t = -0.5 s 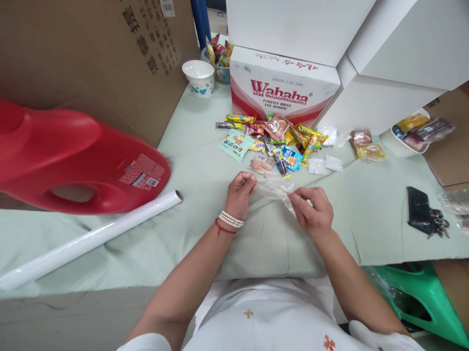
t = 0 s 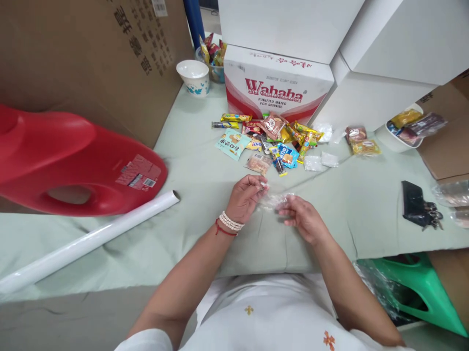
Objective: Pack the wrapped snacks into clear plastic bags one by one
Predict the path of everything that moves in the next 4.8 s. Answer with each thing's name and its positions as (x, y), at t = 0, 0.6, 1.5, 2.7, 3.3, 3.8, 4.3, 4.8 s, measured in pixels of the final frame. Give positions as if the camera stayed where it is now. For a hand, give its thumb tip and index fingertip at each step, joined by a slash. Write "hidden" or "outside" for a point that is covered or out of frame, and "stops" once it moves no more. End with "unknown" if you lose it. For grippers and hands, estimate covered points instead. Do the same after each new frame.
clear plastic wrap: (272, 202) (273, 197) (273, 204) (288, 205) (279, 206) (284, 213) (287, 223) (279, 224)
reddish-brown snack packet: (273, 126) (273, 126) (273, 126) (273, 126) (273, 126) (289, 135) (271, 213) (276, 211)
left hand: (264, 188)/(258, 186) (262, 182)/(260, 187) (237, 202)/(238, 196) (266, 204)/(266, 183) (257, 215)/(251, 190) (262, 232)/(254, 204) (268, 240)/(252, 204) (237, 249)/(255, 226)
right hand: (291, 195)/(285, 200) (289, 196)/(289, 195) (313, 207)/(311, 212) (318, 177)/(320, 172) (299, 146)/(289, 136) (292, 141)/(278, 132) (277, 221)/(268, 199) (296, 248)/(287, 221)

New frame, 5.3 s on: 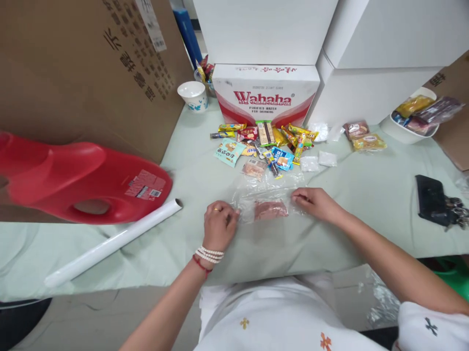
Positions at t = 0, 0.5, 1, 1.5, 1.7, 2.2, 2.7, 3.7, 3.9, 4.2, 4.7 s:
clear plastic wrap: (267, 202) (273, 203) (261, 207) (267, 212) (278, 210) (276, 211) (289, 212) (368, 158) stops
reddish-brown snack packet: (270, 209) (274, 214) (263, 213) (267, 213) (275, 214) (272, 211) (289, 213) (368, 158) stops
clear plastic wrap: (328, 159) (328, 159) (328, 159) (328, 159) (328, 159) (328, 159) (328, 159) (326, 157) (331, 157) (283, 209) (277, 220)
left hand: (236, 210)/(235, 216) (264, 223)/(270, 216) (258, 202)/(245, 181) (244, 214)/(242, 214) (263, 213)/(268, 219) (272, 213)/(261, 201) (290, 235)/(293, 202) (221, 241)/(221, 238) (226, 239)/(227, 237) (274, 208)/(274, 213) (272, 212)/(271, 217)
right hand: (295, 199)/(293, 203) (270, 180)/(267, 171) (269, 213)/(260, 215) (276, 227)/(260, 228) (275, 229)/(269, 234) (297, 209)/(294, 208) (292, 210)/(286, 208) (332, 154)/(333, 153) (333, 157)/(333, 159) (295, 204)/(291, 203) (302, 222)/(291, 220)

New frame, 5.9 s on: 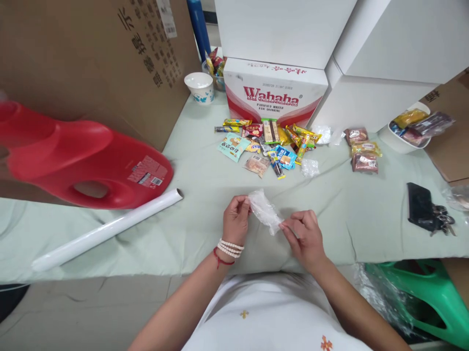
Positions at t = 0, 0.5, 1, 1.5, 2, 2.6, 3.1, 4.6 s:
clear plastic wrap: (265, 211) (267, 221) (272, 220) (272, 209) (255, 208) (248, 204) (247, 223) (277, 230)
left hand: (250, 199)/(248, 202) (263, 217)/(263, 221) (270, 226)/(267, 228) (256, 208)/(255, 213) (253, 211)/(248, 214) (247, 210)/(242, 213) (240, 204)/(235, 211) (255, 196)/(255, 197)
right hand: (285, 223)/(281, 225) (279, 225)/(276, 222) (283, 217)/(280, 219) (292, 210)/(293, 216) (271, 217)/(272, 215) (268, 218)/(269, 223) (296, 276)/(286, 272) (290, 219)/(288, 223)

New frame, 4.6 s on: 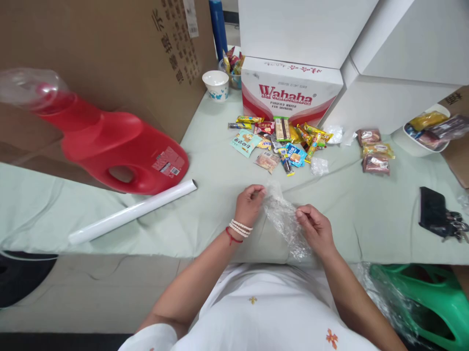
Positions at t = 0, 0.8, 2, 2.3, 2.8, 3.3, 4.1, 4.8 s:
clear plastic wrap: (286, 222) (287, 220) (293, 203) (300, 197) (301, 192) (307, 193) (300, 196) (300, 191)
left hand: (266, 191)/(265, 191) (274, 204)/(276, 205) (286, 185)/(281, 193) (296, 184)/(290, 193) (296, 181)/(290, 189) (284, 182)/(279, 190) (281, 187)/(277, 196) (279, 186)/(276, 197)
right hand: (298, 213)/(296, 218) (285, 204)/(282, 207) (296, 192)/(295, 200) (298, 184)/(295, 191) (300, 187)/(299, 194) (325, 181)/(324, 187) (309, 184)/(307, 184) (311, 175)/(309, 174)

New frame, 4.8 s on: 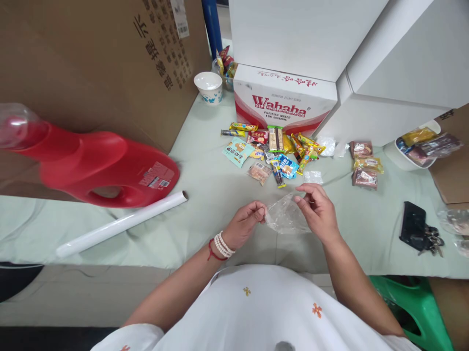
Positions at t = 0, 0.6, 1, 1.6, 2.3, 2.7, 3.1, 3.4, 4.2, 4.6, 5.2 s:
clear plastic wrap: (287, 214) (282, 218) (290, 209) (290, 210) (286, 215) (284, 217) (275, 205) (268, 194) (265, 214) (265, 207) (256, 204)
left hand: (266, 209)/(264, 217) (269, 208)/(266, 216) (279, 213)/(273, 219) (274, 216)/(269, 223) (279, 211)/(273, 215) (273, 207)/(268, 212) (260, 197)/(255, 202) (248, 201)/(246, 199) (243, 191)/(246, 202) (244, 186)/(241, 197) (244, 201)/(247, 212)
right hand: (298, 199)/(297, 195) (279, 213)/(281, 221) (279, 213)/(277, 220) (276, 214)/(275, 219) (279, 218)/(278, 225) (292, 218)/(291, 217) (289, 206)/(291, 210) (284, 204)/(288, 208) (297, 203)/(286, 211) (292, 211)/(293, 213) (276, 216)/(279, 219)

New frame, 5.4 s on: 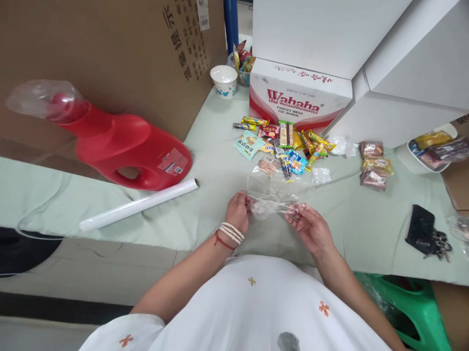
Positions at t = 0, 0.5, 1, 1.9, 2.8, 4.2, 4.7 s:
clear plastic wrap: (271, 196) (273, 201) (276, 216) (289, 219) (292, 218) (288, 206) (284, 202)
blue biscuit packet: (296, 162) (296, 162) (296, 162) (293, 159) (310, 167) (291, 211) (291, 211)
left hand: (245, 186)/(247, 199) (245, 199)/(237, 208) (240, 222)/(238, 210) (269, 222)/(272, 202) (269, 223)/(271, 199) (257, 216)/(259, 219) (261, 202)/(267, 195)
right hand: (298, 207)/(299, 210) (313, 203)/(314, 206) (312, 211)/(313, 206) (301, 165)/(300, 157) (309, 175)/(307, 168) (316, 223)/(313, 227) (295, 190)/(296, 176)

